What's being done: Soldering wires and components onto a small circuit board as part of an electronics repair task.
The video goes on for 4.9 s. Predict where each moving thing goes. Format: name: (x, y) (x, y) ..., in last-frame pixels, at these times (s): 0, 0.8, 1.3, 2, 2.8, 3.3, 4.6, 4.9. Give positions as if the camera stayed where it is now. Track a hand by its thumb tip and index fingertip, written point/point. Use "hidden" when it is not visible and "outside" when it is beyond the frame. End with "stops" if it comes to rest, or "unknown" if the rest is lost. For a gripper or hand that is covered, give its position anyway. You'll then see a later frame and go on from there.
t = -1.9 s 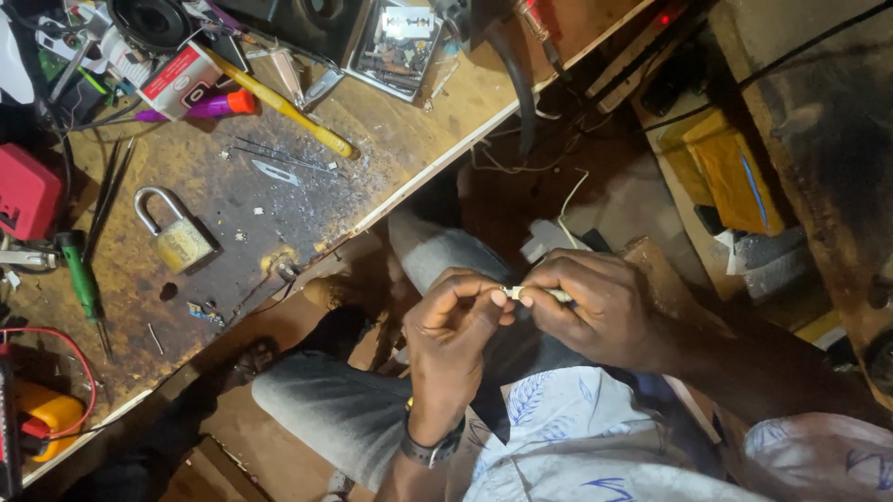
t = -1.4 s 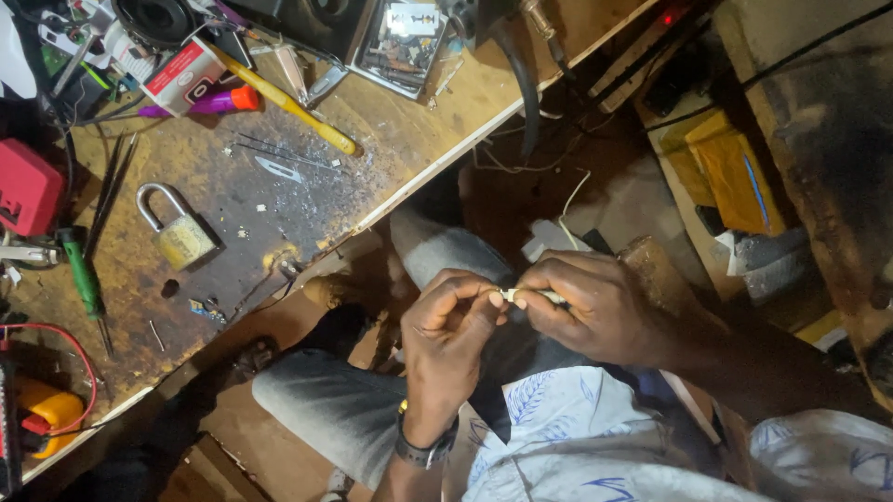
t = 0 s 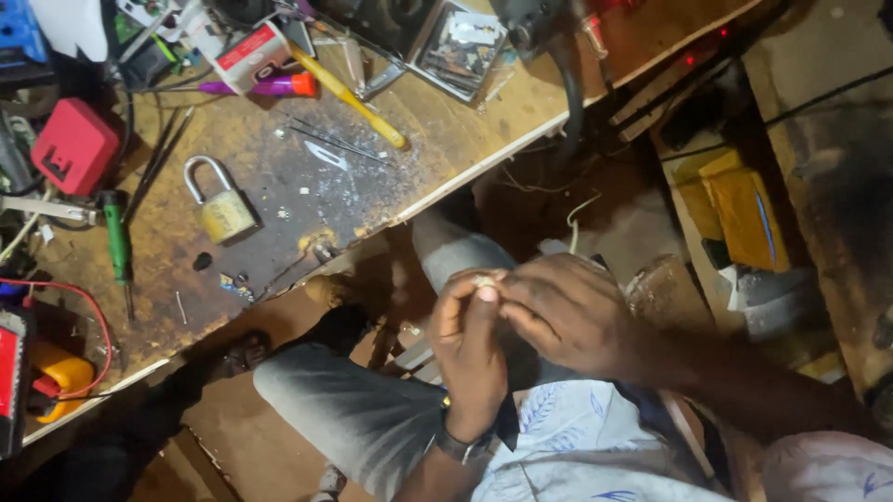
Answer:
purple screwdriver with orange cap: (254, 86) (262, 92) (433, 119) (582, 221) (534, 243) (788, 305) (759, 380) (762, 381)
thin white cable with small connector: (484, 282) (373, 283) (366, 265) (450, 259) (494, 288) (617, 311) (650, 308) (653, 308)
left hand: (485, 290)/(495, 288) (373, 294)/(366, 281) (370, 271)/(361, 255) (444, 268)/(446, 257) (500, 292)/(497, 279) (617, 315)/(622, 308) (647, 319)/(641, 311) (653, 317)/(646, 311)
right hand: (504, 302)/(504, 287) (286, 88)/(263, 79) (400, 93)/(421, 100) (526, 237)/(526, 238) (518, 267)/(517, 248) (727, 305)/(685, 293) (691, 333)/(678, 328) (692, 334)/(678, 329)

